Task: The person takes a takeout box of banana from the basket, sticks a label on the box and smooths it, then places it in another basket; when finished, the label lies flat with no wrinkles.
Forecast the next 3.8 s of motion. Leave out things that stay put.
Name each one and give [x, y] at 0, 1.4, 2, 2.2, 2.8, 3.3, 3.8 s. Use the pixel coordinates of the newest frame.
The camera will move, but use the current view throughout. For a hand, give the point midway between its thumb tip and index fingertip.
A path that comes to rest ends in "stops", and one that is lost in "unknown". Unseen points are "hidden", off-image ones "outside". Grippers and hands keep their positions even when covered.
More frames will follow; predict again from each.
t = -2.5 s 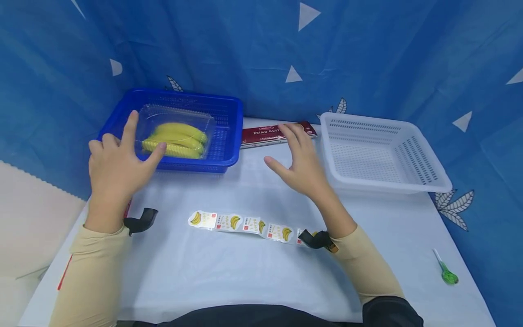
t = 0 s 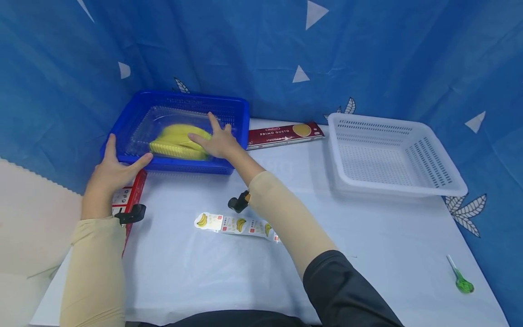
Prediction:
clear plastic box of bananas: [176, 135] [175, 135] [176, 135] [177, 134] [180, 132] [181, 124] [188, 118]
right hand: [196, 120] [197, 122] [200, 120] [200, 118] [204, 113] [206, 103] [215, 97]

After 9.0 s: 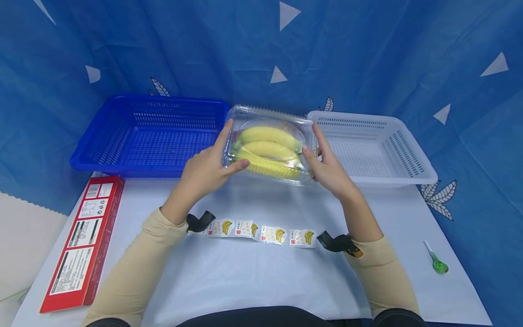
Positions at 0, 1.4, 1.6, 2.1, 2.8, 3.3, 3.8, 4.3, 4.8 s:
clear plastic box of bananas: [270, 145] [271, 152] [271, 154] [273, 161] [272, 171] [270, 177] [270, 177] [270, 175] [271, 170]
left hand: [240, 140] [241, 149] [241, 152] [244, 160] [244, 170] [244, 174] [245, 175] [244, 172] [246, 168]
right hand: [309, 135] [306, 158] [305, 160] [307, 167] [304, 178] [302, 183] [302, 183] [301, 179] [303, 174]

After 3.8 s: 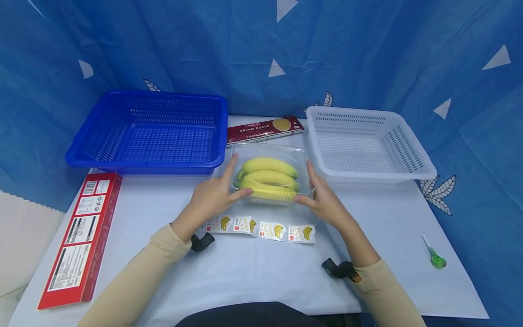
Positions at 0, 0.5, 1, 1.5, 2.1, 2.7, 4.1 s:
clear plastic box of bananas: [269, 174] [268, 171] [270, 166] [271, 163] [271, 159] [270, 157] [270, 155]
left hand: [243, 171] [243, 169] [244, 164] [245, 161] [245, 158] stops
right hand: [301, 179] [300, 175] [302, 171] [301, 167] [300, 164] [301, 162] unknown

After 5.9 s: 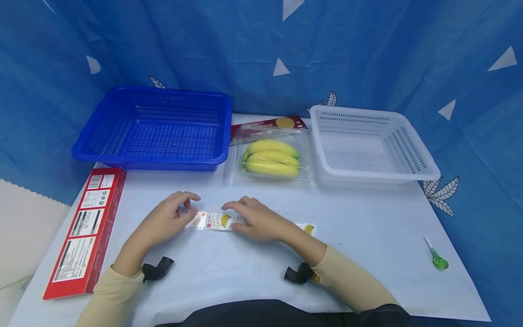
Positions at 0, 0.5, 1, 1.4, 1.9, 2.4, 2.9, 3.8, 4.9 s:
strip of banana labels: [237, 221] [229, 218] [258, 216] [284, 197] [291, 189] [292, 192] [291, 190] [282, 192] [279, 194]
single banana label sticker: [196, 219] [199, 214] [226, 206] [249, 180] [259, 169] [267, 170] [264, 172] [258, 180] [257, 185]
left hand: [196, 207] [196, 205] [222, 198] [243, 174] [252, 165] [261, 167] [262, 171] [259, 182] [258, 187]
right hand: [224, 219] [214, 219] [240, 214] [273, 192] [279, 181] [270, 178] [265, 180] [261, 184] [257, 188]

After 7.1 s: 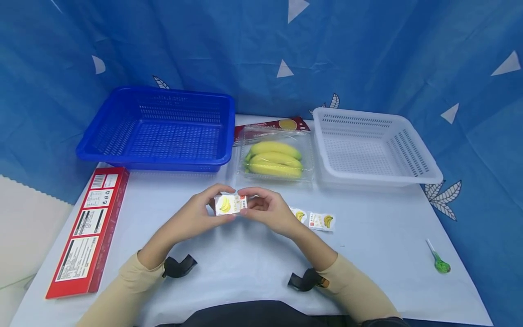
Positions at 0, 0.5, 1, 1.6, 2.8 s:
single banana label sticker: [230, 204] [225, 207] [223, 209] [219, 216] [218, 214]
left hand: [233, 208] [231, 213] [226, 213] [221, 213] [221, 220]
right hand: [238, 205] [231, 209] [231, 210] [226, 220] [223, 218]

